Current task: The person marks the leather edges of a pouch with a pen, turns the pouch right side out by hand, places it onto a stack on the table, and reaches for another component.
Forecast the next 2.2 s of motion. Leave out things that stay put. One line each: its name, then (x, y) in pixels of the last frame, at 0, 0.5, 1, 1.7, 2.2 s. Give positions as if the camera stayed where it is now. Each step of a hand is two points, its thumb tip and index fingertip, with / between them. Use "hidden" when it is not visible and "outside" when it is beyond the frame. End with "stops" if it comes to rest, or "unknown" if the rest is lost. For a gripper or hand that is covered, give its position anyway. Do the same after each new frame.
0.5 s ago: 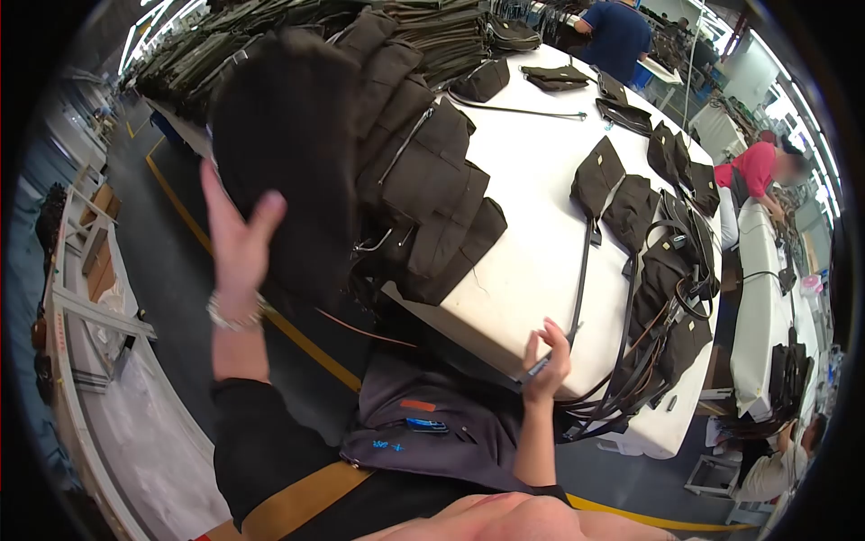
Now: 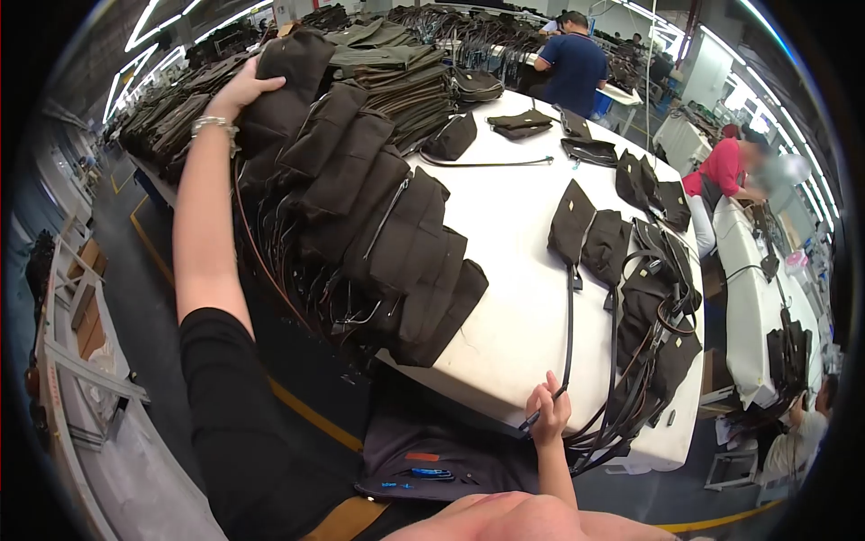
dark fabric pouch, right side out: (286, 84) (293, 124) (305, 125) stops
dark marking pen: (541, 410) (541, 406) (553, 407) (561, 408) (590, 424)
dark pouch with label and long strap: (570, 223) (570, 223) (570, 223) (558, 214) (572, 287)
left hand: (282, 85)/(269, 59) (319, 114)/(293, 100) (507, 170)/(504, 149) (545, 245)/(562, 226) (541, 325)/(555, 289)
right hand: (538, 393)/(541, 387) (537, 392)/(538, 387) (546, 392)/(550, 389) (555, 390)/(563, 388) (581, 393)/(598, 398)

